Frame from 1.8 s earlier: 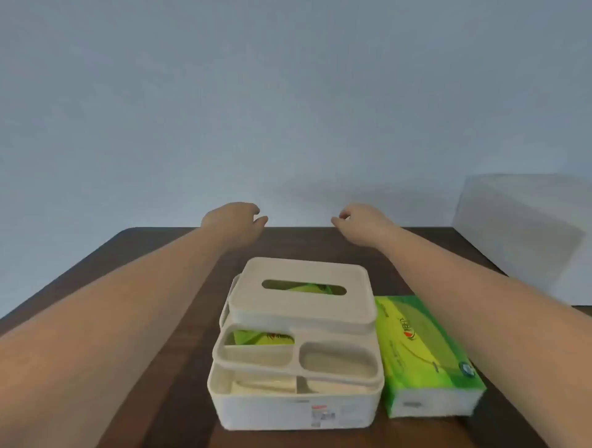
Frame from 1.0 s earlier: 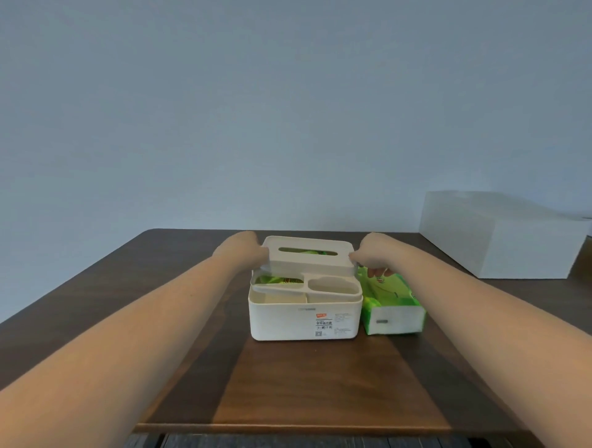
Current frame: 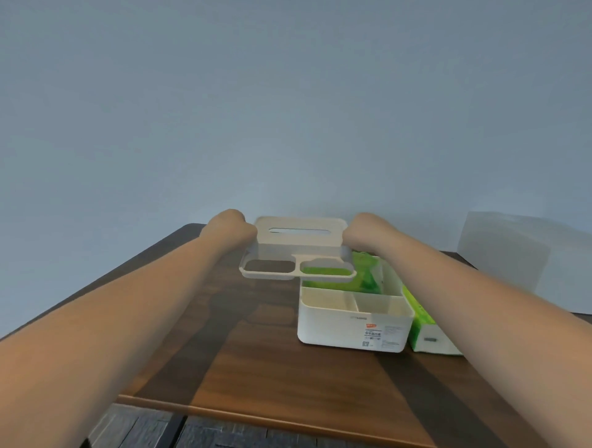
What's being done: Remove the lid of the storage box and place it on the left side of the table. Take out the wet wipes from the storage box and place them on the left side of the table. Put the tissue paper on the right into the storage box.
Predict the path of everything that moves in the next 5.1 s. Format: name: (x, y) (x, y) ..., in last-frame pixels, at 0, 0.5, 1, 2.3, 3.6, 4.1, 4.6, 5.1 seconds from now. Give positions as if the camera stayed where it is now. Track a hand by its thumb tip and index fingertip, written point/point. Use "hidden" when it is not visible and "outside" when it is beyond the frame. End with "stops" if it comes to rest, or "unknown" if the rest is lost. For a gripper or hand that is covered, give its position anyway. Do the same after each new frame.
white slotted box lid: (299, 247) (227, 274) (219, 291) (253, 299) stops
crumpled green wet wipes pack: (347, 273) (347, 273) (347, 273) (347, 273) (351, 238) (326, 210) (304, 234) (301, 251)
green rectangular tissue pack: (429, 325) (429, 325) (429, 325) (429, 325) (435, 311) (414, 242) (353, 244) (349, 271)
left hand: (241, 236)/(239, 237) (177, 269)/(177, 270) (171, 277)/(172, 282) (304, 252)/(291, 254) (322, 220)/(319, 224) (295, 200)/(293, 205) (281, 223)/(281, 230) (280, 245)/(280, 247)
right hand: (350, 256)/(356, 250) (268, 270)/(275, 265) (266, 290)/(270, 287) (416, 270)/(413, 262) (411, 302)/(421, 269) (401, 239)/(414, 204) (345, 255)/(330, 211) (345, 287)/(309, 250)

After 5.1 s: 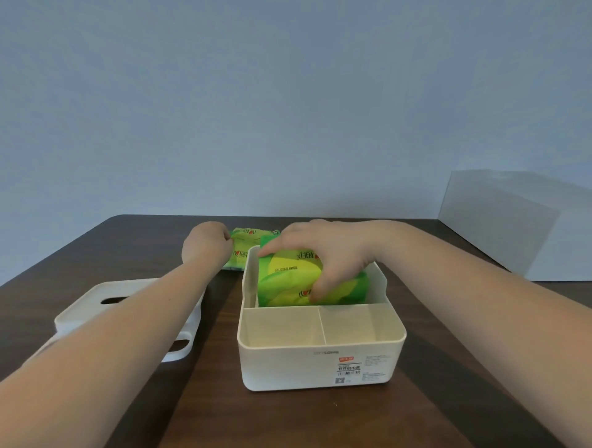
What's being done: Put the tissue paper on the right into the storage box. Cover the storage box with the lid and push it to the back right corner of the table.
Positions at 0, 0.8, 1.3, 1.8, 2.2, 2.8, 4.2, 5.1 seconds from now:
white slotted box lid: (106, 303) (106, 303) (81, 343) (81, 327) (143, 285) (333, 318) (327, 329) (339, 379)
left hand: (224, 237)/(226, 239) (166, 242)/(168, 243) (98, 293)/(94, 288) (100, 285)/(98, 293) (144, 250)/(151, 250) (245, 261)/(259, 264) (246, 267)/(251, 279) (251, 317)/(263, 324)
right hand: (307, 297)/(254, 248) (226, 248)/(225, 236) (181, 290)/(191, 280) (183, 275)/(194, 271) (269, 224)/(269, 227) (374, 256)/(381, 257) (367, 255)/(364, 263) (386, 307)/(381, 326)

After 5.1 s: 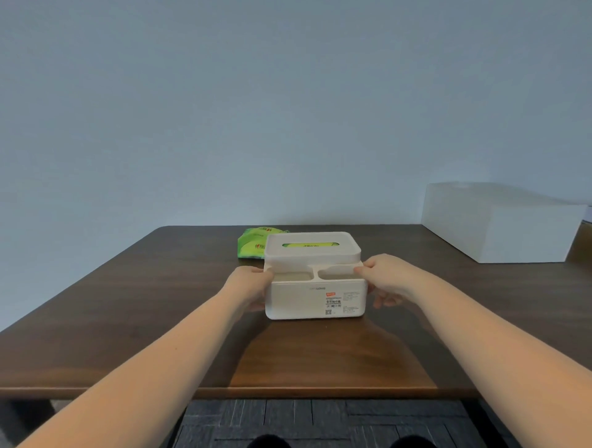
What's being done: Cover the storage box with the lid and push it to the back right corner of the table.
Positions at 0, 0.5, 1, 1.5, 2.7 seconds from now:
white slotted box lid: (313, 258) (315, 257) (357, 246) (391, 223) (413, 208)
white storage box: (314, 290) (314, 290) (351, 280) (386, 254) (412, 235)
green rectangular tissue pack: (310, 245) (312, 244) (353, 234) (388, 214) (409, 201)
left hand: (271, 273)/(278, 279) (268, 270)/(270, 289) (312, 258)/(309, 270) (354, 233)/(352, 239) (385, 215)/(385, 224)
right hand: (358, 265)/(357, 280) (366, 284)/(356, 283) (404, 270)/(400, 271) (429, 246)/(427, 245) (452, 223)/(448, 223)

